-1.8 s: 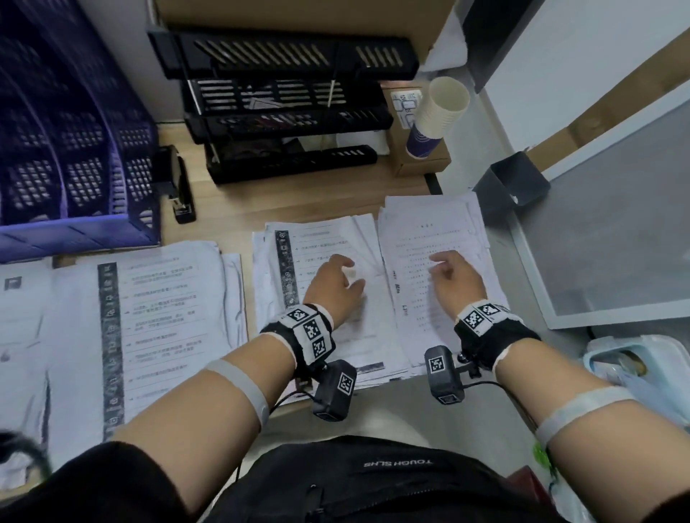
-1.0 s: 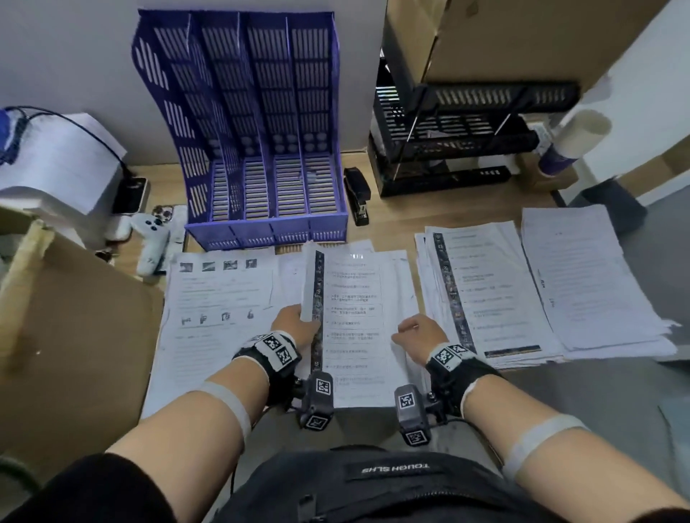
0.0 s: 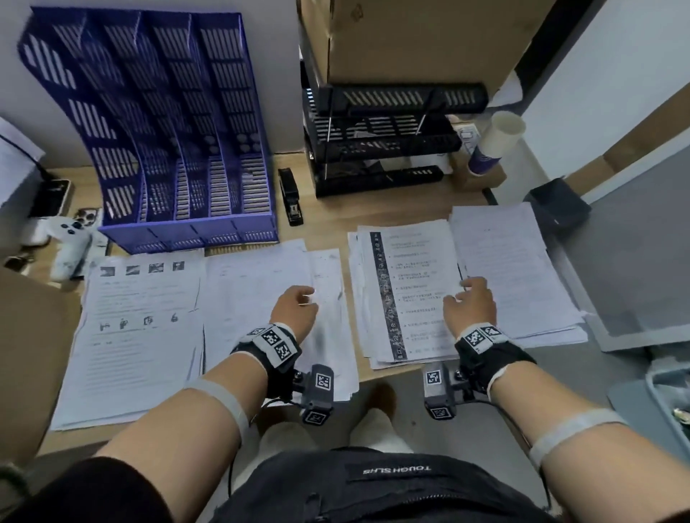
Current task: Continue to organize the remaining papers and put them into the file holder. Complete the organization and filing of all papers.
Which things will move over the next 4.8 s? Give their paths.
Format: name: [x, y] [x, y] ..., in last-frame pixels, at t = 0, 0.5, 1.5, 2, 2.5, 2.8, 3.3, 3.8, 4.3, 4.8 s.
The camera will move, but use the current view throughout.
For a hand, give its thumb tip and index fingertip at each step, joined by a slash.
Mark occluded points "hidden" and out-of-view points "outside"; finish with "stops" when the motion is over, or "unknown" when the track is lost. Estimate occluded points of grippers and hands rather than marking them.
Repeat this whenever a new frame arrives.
paper stack with printed tables: [332, 318] [332, 318] [332, 318] [332, 318] [287, 336] [289, 328] [280, 312] [274, 316] [258, 314] [234, 296]
faintly printed form sheets: [256, 302] [272, 325] [271, 336] [334, 317] [363, 318] [360, 321] [351, 321] [322, 312] [295, 308] [297, 292]
sheet with black side stripe: [415, 291] [366, 283] stops
left hand: [312, 305]/[311, 292] [224, 347]/[217, 338] [226, 345]/[222, 350] [240, 351]/[243, 343] [261, 344]/[263, 330] [278, 340]/[269, 331] [304, 337]/[317, 326] [274, 330]/[267, 305] [266, 312]/[249, 297] [204, 275]/[212, 271]
right hand: [453, 299]/[460, 285] [315, 340]/[323, 327] [316, 338]/[321, 335] [385, 325]/[387, 318] [425, 329]/[432, 316] [418, 339]/[422, 329] [389, 344]/[386, 331] [382, 332]/[380, 328] [359, 317]/[365, 298] [384, 300]/[384, 291]

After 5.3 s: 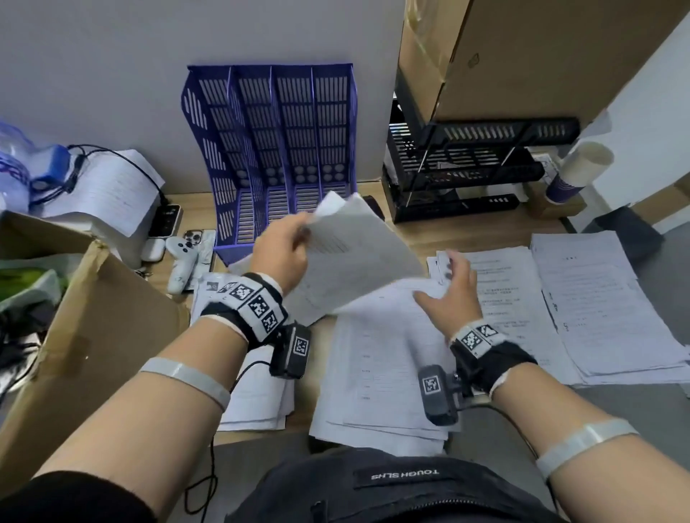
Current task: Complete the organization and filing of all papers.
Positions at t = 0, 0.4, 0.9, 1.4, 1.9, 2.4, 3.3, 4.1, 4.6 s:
paper stack with small pictures: [250, 372] [250, 372] [250, 372] [250, 372] [250, 372] [250, 372] [250, 372] [220, 338] [193, 298]
paper stack with printed tables: [340, 259] [391, 271] [401, 300] [376, 362] [363, 368] [373, 241] [380, 315] [393, 332] [393, 332]
left hand: [300, 239]/[320, 225] [339, 244]/[309, 224] [375, 287]/[345, 305] [336, 325]/[326, 314] [339, 337]/[332, 337] [339, 234]/[331, 231] [297, 295]/[297, 286] [229, 362]/[203, 354] [218, 311]/[191, 312]
right hand: [416, 292]/[447, 252] [445, 267]/[445, 270] [446, 307]/[441, 308] [445, 353]/[449, 348] [408, 362]/[406, 355] [413, 249]/[417, 235] [418, 306]/[417, 295] [291, 345]/[295, 349] [290, 297]/[276, 289]

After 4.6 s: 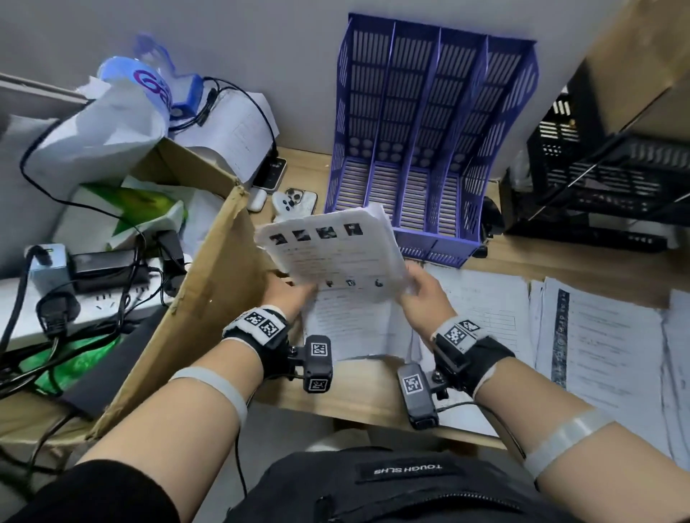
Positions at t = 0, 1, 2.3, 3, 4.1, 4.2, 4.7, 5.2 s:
paper stack with small pictures: [345, 280] [344, 165] [349, 109] [363, 145] [363, 145] [363, 145] [363, 145] [348, 131]
paper stack with printed tables: [485, 318] [485, 318] [485, 318] [485, 318] [487, 262] [505, 241] [540, 143] [443, 101]
left hand: [318, 282]/[288, 275] [318, 194]/[322, 207] [353, 179]/[345, 198] [425, 311]/[416, 319] [434, 273]/[430, 282] [444, 264]/[437, 282] [447, 207]/[442, 191] [365, 191]/[341, 153]
right hand: [397, 291]/[387, 279] [354, 221]/[382, 192] [362, 109]/[349, 119] [517, 349]/[525, 337] [499, 296]/[533, 304] [459, 286]/[491, 282] [491, 185]/[474, 228] [403, 186]/[435, 177]

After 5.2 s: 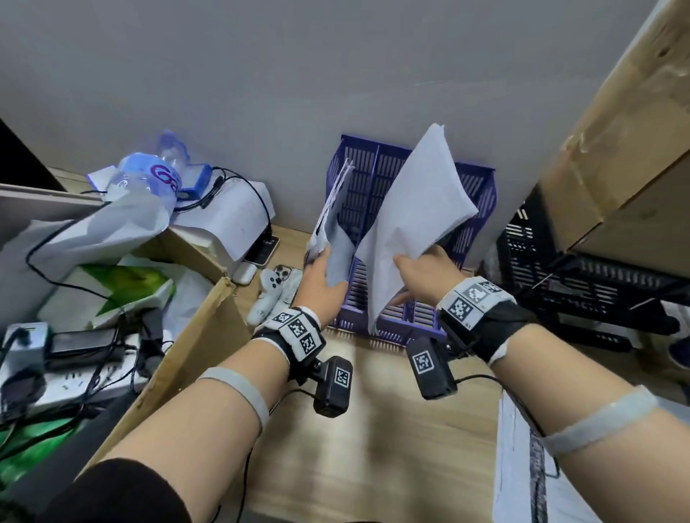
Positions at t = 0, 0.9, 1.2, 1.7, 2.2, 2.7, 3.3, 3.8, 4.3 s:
paper stack with small pictures: [334, 226] [332, 230] [337, 228] [343, 246] stops
paper stack with printed tables: [412, 221] [387, 199] [370, 227] [383, 236] stops
paper stack with black side stripe: [539, 474] [539, 474] [539, 474] [539, 474] [557, 471] [558, 444] [553, 400] [590, 346] [541, 267]
left hand: [345, 282]/[326, 245] [340, 281]/[329, 251] [342, 289]/[335, 262] [440, 393]/[441, 395] [496, 451]/[467, 423] [498, 432]/[492, 423] [499, 382]/[506, 365] [546, 363]/[562, 383] [422, 301]/[410, 269]
right hand: [378, 285]/[407, 279] [380, 243]/[383, 224] [360, 272]/[365, 256] [500, 435]/[501, 412] [531, 521]/[524, 486] [559, 469]/[573, 455] [559, 408]/[561, 394] [474, 381]/[494, 343] [496, 316]/[489, 304]

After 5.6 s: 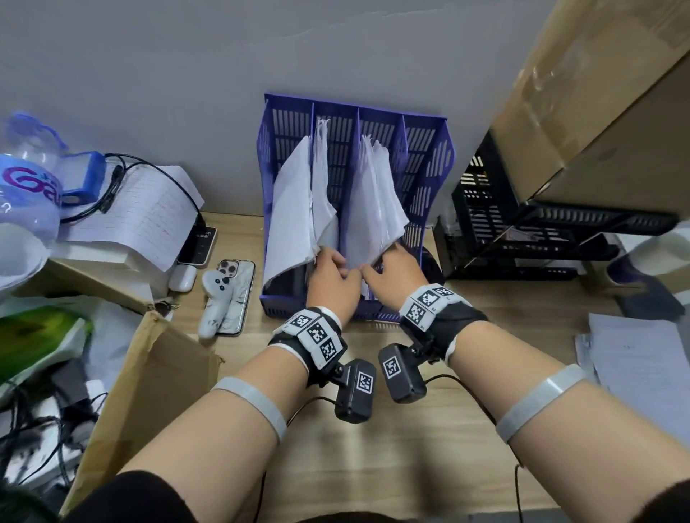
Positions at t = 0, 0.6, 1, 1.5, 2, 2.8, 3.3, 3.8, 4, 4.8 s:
paper stack with black side stripe: [373, 205] [382, 231] [382, 231] [382, 231] [382, 231] [382, 231] [382, 231] [382, 231] [382, 231] [356, 190]
paper stack with plain text: [641, 372] [665, 400] [621, 397] [591, 392] [555, 354] [537, 330] [532, 272] [515, 243] [502, 224] [414, 208]
left hand: [354, 269]/[345, 264] [553, 387]/[555, 389] [569, 403]/[556, 387] [587, 401]/[564, 381] [546, 381]/[546, 356] [541, 343]/[537, 323] [540, 308]/[542, 335] [541, 295]/[539, 255] [434, 279]/[418, 248] [377, 254]/[367, 212]
right hand: [363, 264]/[372, 257] [611, 426]/[614, 407] [593, 462]/[580, 419] [646, 431]/[653, 422] [605, 401]/[616, 385] [594, 365]/[595, 348] [486, 364]/[551, 290] [491, 306]/[482, 291] [495, 293]/[486, 290] [416, 227]/[421, 246]

